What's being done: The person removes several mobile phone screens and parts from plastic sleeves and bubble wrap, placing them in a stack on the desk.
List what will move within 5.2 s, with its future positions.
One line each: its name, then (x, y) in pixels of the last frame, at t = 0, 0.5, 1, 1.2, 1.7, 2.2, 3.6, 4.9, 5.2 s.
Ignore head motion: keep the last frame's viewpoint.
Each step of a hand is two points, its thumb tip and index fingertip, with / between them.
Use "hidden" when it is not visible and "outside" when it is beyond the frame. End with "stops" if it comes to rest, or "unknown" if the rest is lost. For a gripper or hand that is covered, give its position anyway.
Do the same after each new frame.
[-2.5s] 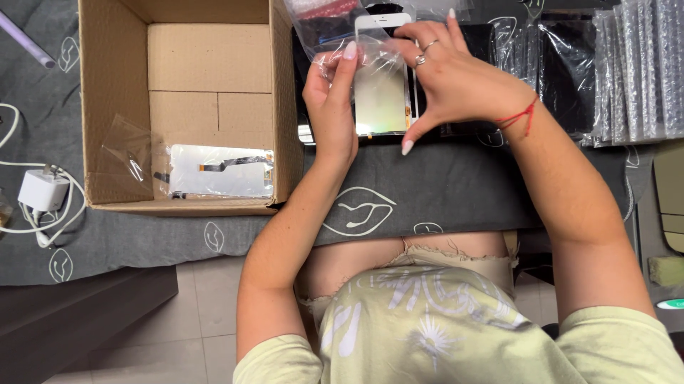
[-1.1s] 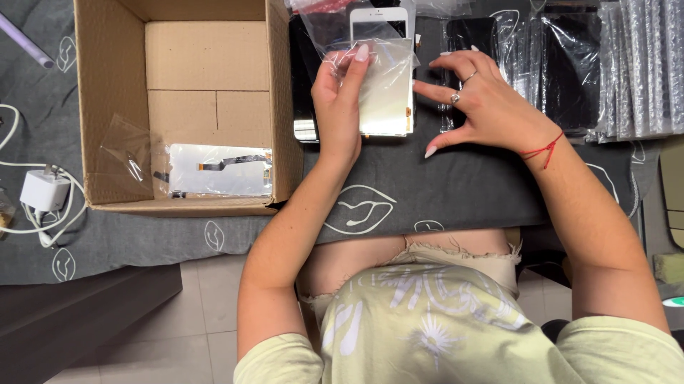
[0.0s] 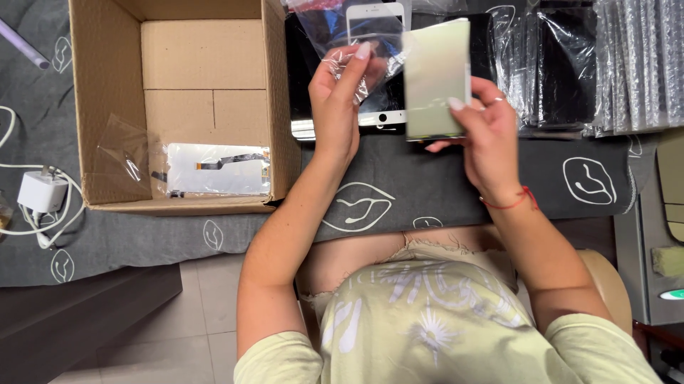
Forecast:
phone LCD panel with silver back: (437, 80) (445, 154) (438, 145) (444, 141) (461, 135) (468, 132) (431, 141) (491, 144) (505, 167)
clear plastic sleeve: (358, 51) (383, 67) (385, 67) (390, 66) (410, 76) (411, 80) (418, 90) (414, 99) (435, 114)
left hand: (366, 52)/(365, 52) (384, 62)/(373, 78) (402, 71)/(391, 82) (406, 73)/(396, 85) (407, 73)/(417, 90) (410, 75)/(417, 100) (422, 98)/(423, 107) (474, 156)/(469, 166) (493, 183)/(489, 190)
right hand: (451, 104)/(454, 85) (478, 157)/(471, 137) (467, 146)/(459, 132) (471, 144)/(462, 130) (492, 139)/(488, 122) (501, 136)/(497, 119) (451, 158)/(451, 135) (566, 159)/(512, 123) (617, 147)/(529, 121)

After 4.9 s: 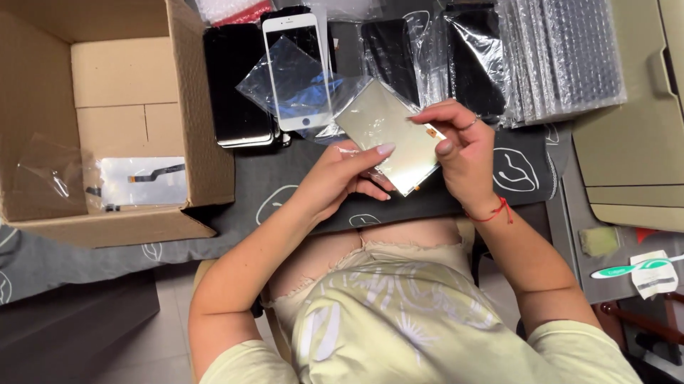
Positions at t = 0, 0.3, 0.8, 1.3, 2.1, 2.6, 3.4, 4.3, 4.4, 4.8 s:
phone LCD panel with silver back: (392, 137) (405, 157) (417, 180) (412, 167) (422, 174) (410, 179) (413, 181) (398, 182) (392, 174) (394, 176)
clear plastic sleeve: (318, 99) (339, 112) (361, 131) (383, 118) (404, 149) (410, 180) (413, 179) (410, 181) (405, 171) (404, 199)
left hand: (386, 150)/(389, 161) (398, 174)/(402, 181) (410, 204)/(417, 200) (411, 212)/(410, 198) (385, 194)/(386, 147) (364, 184)/(384, 165) (367, 184)/(384, 174) (373, 200)/(378, 163) (370, 186)/(357, 133) (359, 166)/(368, 162)
right hand: (446, 145)/(415, 116) (493, 131)/(431, 113) (439, 139)/(453, 105) (455, 141)/(465, 121) (445, 169)/(440, 149) (442, 177)/(442, 175) (456, 170)/(453, 167) (416, 173)/(406, 172) (413, 173)/(403, 171) (411, 168)/(406, 166)

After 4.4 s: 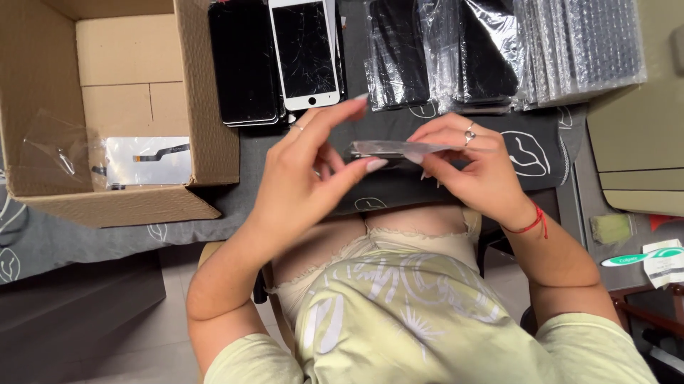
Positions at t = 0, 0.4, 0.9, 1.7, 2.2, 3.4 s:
phone LCD panel with silver back: (398, 154) (400, 155) (391, 157) (385, 146) (381, 139) (417, 60)
clear plastic sleeve: (411, 150) (410, 178) (391, 140) (386, 115) (387, 130) (417, 60)
left hand: (376, 162)/(363, 107) (364, 144)/(373, 141) (363, 125)/(358, 138) (391, 157)/(381, 126) (367, 142)/(369, 129) (407, 79)/(402, 76)
right hand: (419, 154)/(410, 150) (417, 148)/(412, 145) (422, 121)/(418, 127) (414, 124)/(418, 128) (404, 122)/(409, 124) (386, 186)/(396, 181)

